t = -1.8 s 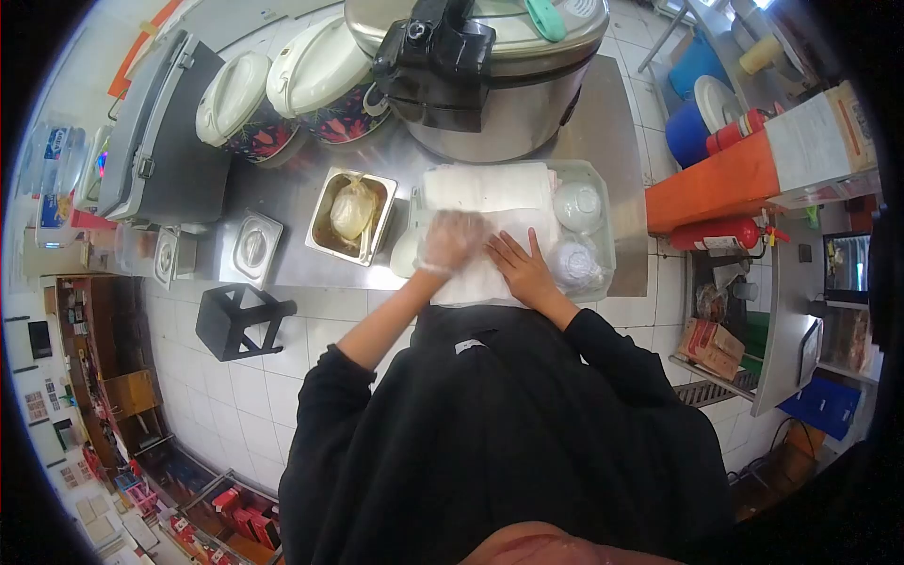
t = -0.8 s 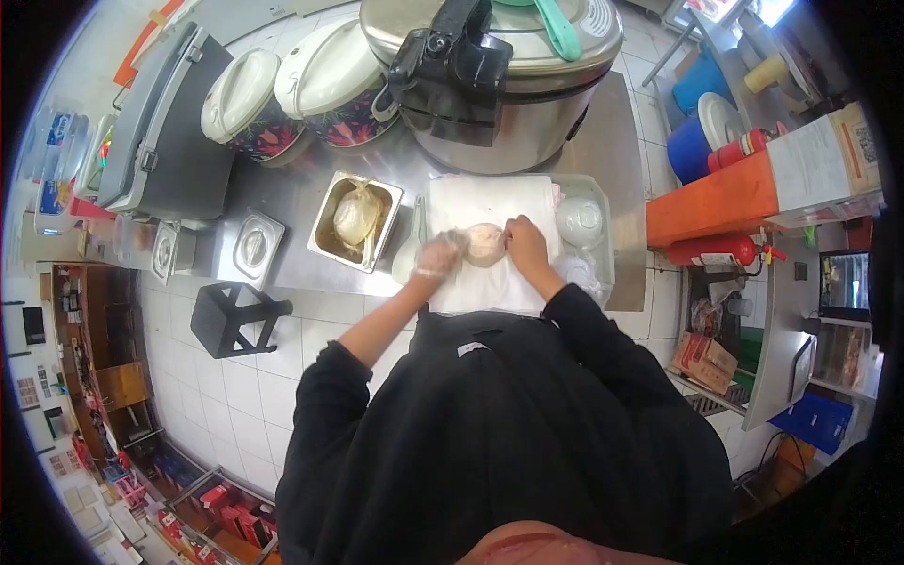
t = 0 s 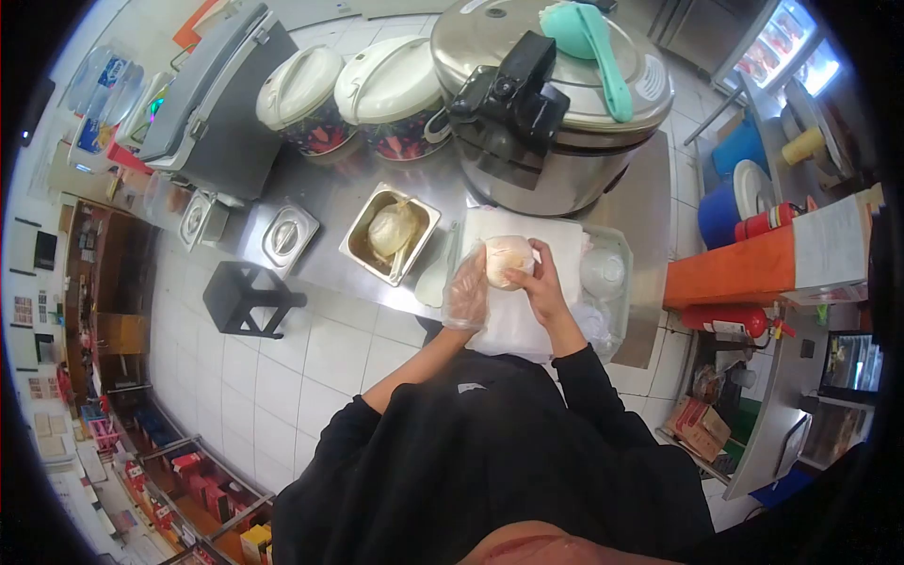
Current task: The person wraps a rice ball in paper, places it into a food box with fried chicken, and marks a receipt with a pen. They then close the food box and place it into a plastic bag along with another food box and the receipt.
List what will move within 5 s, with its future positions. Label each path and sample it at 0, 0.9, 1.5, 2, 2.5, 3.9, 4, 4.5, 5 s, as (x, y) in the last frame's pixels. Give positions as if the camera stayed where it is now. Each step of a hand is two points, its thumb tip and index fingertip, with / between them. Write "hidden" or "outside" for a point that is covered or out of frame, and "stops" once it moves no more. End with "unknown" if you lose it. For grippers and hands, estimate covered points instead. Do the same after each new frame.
paper-wrapped rice ball: (508, 261) (249, 429) (184, 381) (137, 432) (125, 394) (117, 465) (123, 470) stops
clear plastic glove: (466, 290) (239, 488) (187, 465) (186, 489) (135, 457) (133, 470) (132, 472) (132, 480) (133, 488)
left hand: (487, 273)/(481, 248) (216, 485)/(221, 462) (174, 467)/(176, 449) (181, 497)/(180, 484) (129, 459)/(130, 447) (133, 477)/(135, 472) (133, 479)/(135, 475) (133, 488)/(138, 486) (133, 497)/(138, 497)
right hand: (509, 273)/(524, 243) (233, 413)/(242, 422) (171, 359)/(177, 373) (129, 424)/(135, 433) (118, 385)/(123, 391) (116, 464)/(118, 467) (122, 469)/(125, 473) (132, 471)/(134, 476) (123, 473)/(123, 476)

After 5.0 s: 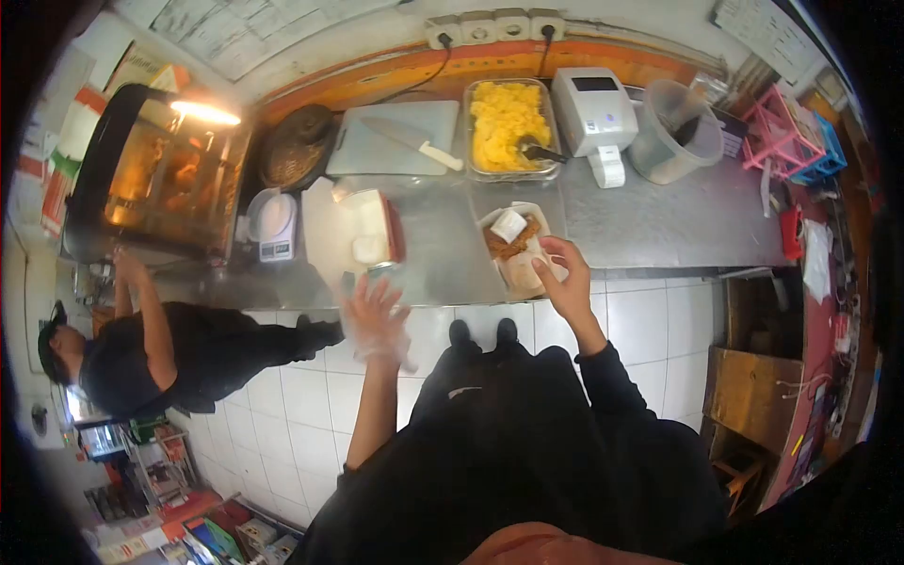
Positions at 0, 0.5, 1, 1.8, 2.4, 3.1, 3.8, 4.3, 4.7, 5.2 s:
white printed receipt: (508, 225) (508, 225) (508, 225) (508, 225) (508, 225) (508, 225) (559, 201) (632, 202) (658, 209) (676, 209)
clear plastic glove: (376, 322) (344, 307) (446, 219) (231, 180) (250, 178) hidden hidden hidden hidden hidden
left hand: (338, 296)/(367, 274) (329, 292)/(331, 244) (466, 307)/(475, 285) (223, 199)/(225, 203) (252, 182)/(255, 177) (494, 301)/(483, 264) (478, 255)/(459, 222) (559, 348)/(565, 337) (520, 351)/(523, 350) (545, 332)/(536, 331)
right hand: (533, 271)/(540, 242) (371, 306)/(354, 265) (469, 193)/(498, 215) (327, 237)/(328, 217) (363, 227)/(363, 209) (570, 331)/(576, 327) (580, 223)/(572, 181) (656, 250)/(658, 174) (682, 266)/(688, 185) (695, 271)/(708, 192)

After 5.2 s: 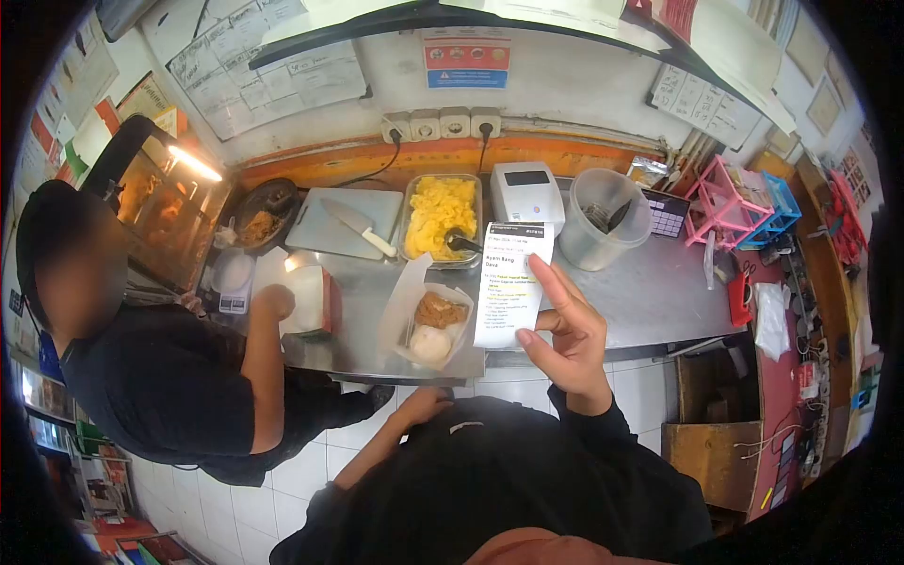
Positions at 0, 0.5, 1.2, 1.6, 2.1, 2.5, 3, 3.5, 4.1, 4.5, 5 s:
white printed receipt: (511, 285) (506, 273) (461, 245) (474, 237) (525, 227) (527, 222) (518, 235) (415, 280) (346, 433) outside outside
green sauce sachet: hidden hidden hidden hidden hidden hidden (542, 200) (494, 238) (436, 284) (506, 236) (585, 180)
left hand: (451, 405)/(445, 404) (444, 396)/(445, 384) (437, 377)/(448, 363) (452, 280)/(454, 234) (541, 255)/(511, 212) (503, 267)/(500, 219) (455, 334)/(487, 232) (330, 400)/(391, 282) (383, 545)/(327, 455) outside outside
right hand: (524, 337)/(530, 266) (516, 321)/(523, 255) (470, 289)/(477, 225) (498, 278)/(485, 225) (594, 205)/(594, 199) (598, 187)/(603, 184) (549, 191)/(538, 176) (418, 323)/(406, 319) (442, 286)/(450, 289) (419, 323)/(421, 318) (581, 187)/(584, 181)

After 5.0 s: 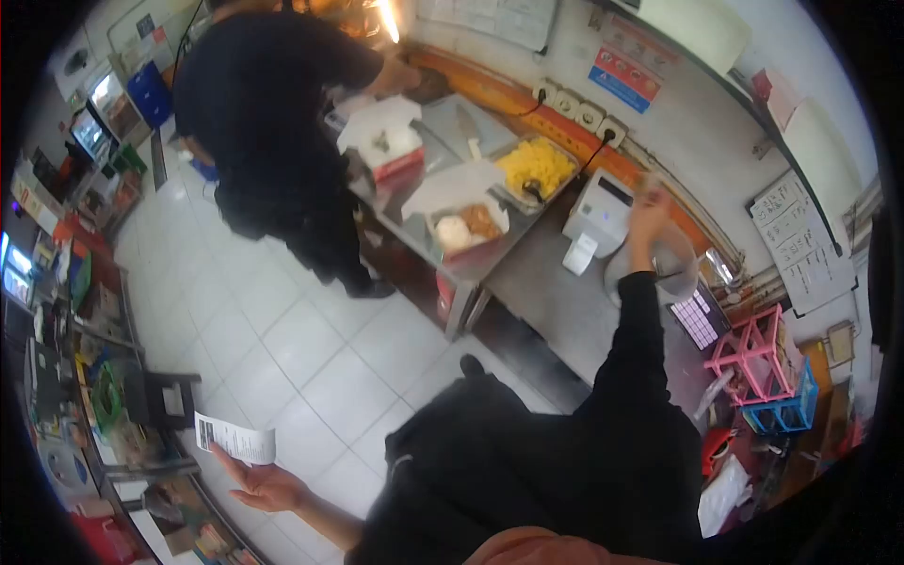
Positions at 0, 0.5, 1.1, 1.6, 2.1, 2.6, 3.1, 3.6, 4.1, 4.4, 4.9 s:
white printed receipt: (234, 439) (182, 466) (122, 452) (140, 521) (115, 530) (91, 494) (84, 488) (85, 493) (117, 509) (137, 480) (199, 531)
red chili sauce sachet: hidden hidden hidden hidden hidden hidden hidden hidden hidden (116, 509) outside
left hand: (228, 495)/(210, 448) (187, 501)/(173, 472) (134, 460)/(121, 456) (136, 515)/(139, 525) (112, 529)/(115, 532) (89, 492)/(92, 494) (82, 489)/(87, 492) (83, 492)/(88, 495) (114, 512)/(125, 523) (133, 485)/(149, 497) (189, 531)/(204, 537)
right hand: (645, 190)/(650, 190) (408, 319)/(409, 307) (296, 378)/(303, 377) (138, 456)/(140, 456) (111, 465)/(113, 467) (54, 420)/(54, 419) (69, 426)/(69, 422) (47, 426)/(48, 426) (93, 506)/(94, 504) (135, 517)/(134, 517) outside

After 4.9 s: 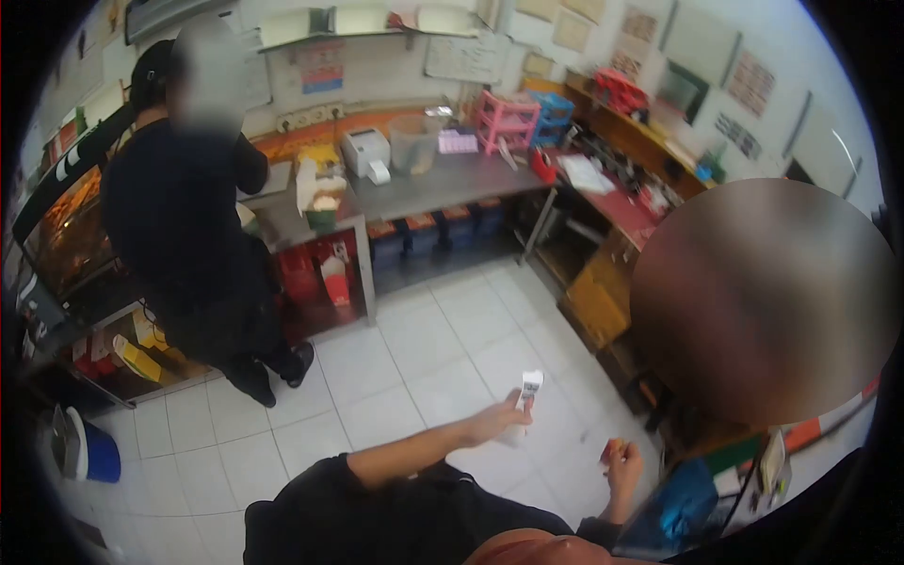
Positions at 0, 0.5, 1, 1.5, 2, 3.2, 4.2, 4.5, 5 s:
white printed receipt: (525, 403) (347, 282) (333, 180) (318, 152) (313, 111) (286, 143) (302, 224) (300, 216) (300, 213)
red chili sauce sachet: (612, 452) (415, 207) (341, 155) (328, 141) hidden (319, 176) (331, 189) stops
left hand: (530, 419)/(534, 405) (341, 275)/(346, 263) (332, 174)/(336, 170) (318, 144)/(313, 150) (301, 106)/(304, 105) (271, 139)/(279, 137) (311, 220)/(310, 227) (310, 212)/(308, 220) (307, 212)/(306, 216)
right hand: (619, 444)/(620, 453) (426, 211)/(427, 206) (350, 164)/(346, 159) (380, 184)/(378, 191) (339, 183)/(336, 182) (328, 181)/(330, 186) (346, 189)/(350, 190) (351, 191)/(355, 197) (341, 188)/(343, 182)

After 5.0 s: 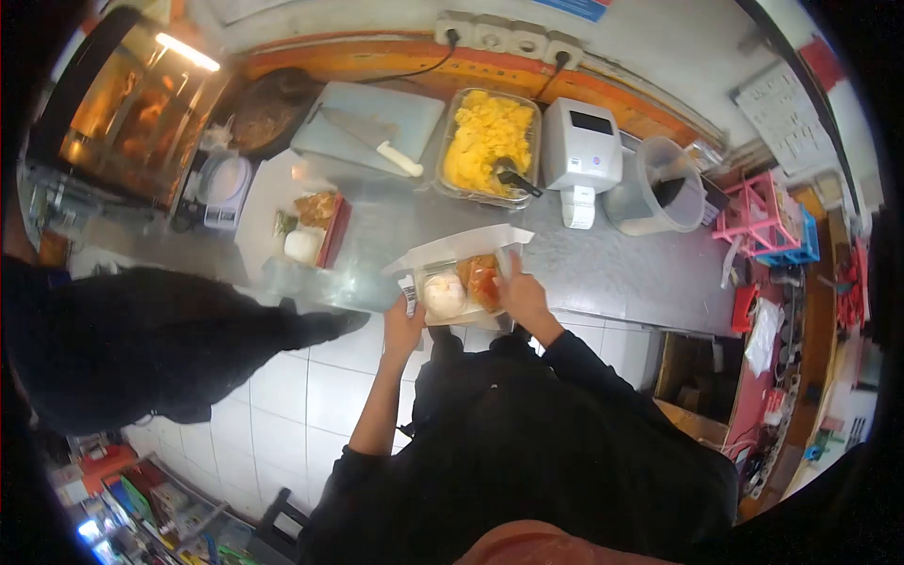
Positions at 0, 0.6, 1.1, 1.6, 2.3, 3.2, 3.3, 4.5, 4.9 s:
paper-wrapped rice ball: (444, 294) (595, 311) (646, 304) (680, 280) hidden hidden hidden hidden hidden
red and white food box with fried chicken: (462, 288) (631, 317) (683, 306) (726, 276) (726, 276) hidden hidden hidden hidden
white printed receipt: (408, 294) (589, 299) (646, 289) (663, 286) (772, 282) (814, 288) (814, 288) (804, 283) (809, 278)
red chili sauce sachet: (486, 284) (627, 319) (667, 304) (695, 282) hidden hidden hidden hidden hidden
black pen: hidden hidden hidden hidden (781, 291) (821, 307) (825, 308) (809, 304) (812, 304)
left hand: (421, 303)/(417, 302) (592, 311)/(585, 304) (649, 299)/(646, 296) (671, 283)/(667, 279) (776, 281)/(769, 279) (820, 275)/(818, 261) (820, 276)/(818, 261) (811, 270)/(807, 247) (806, 270)/(814, 262)
right hand: (500, 279)/(511, 259) (647, 322)/(651, 317) (690, 303)/(689, 301) (773, 297)/(772, 297) (783, 292)/(782, 290) (831, 302)/(813, 296) (835, 307)/(818, 300) (800, 300)/(809, 296) (807, 294)/(810, 290)

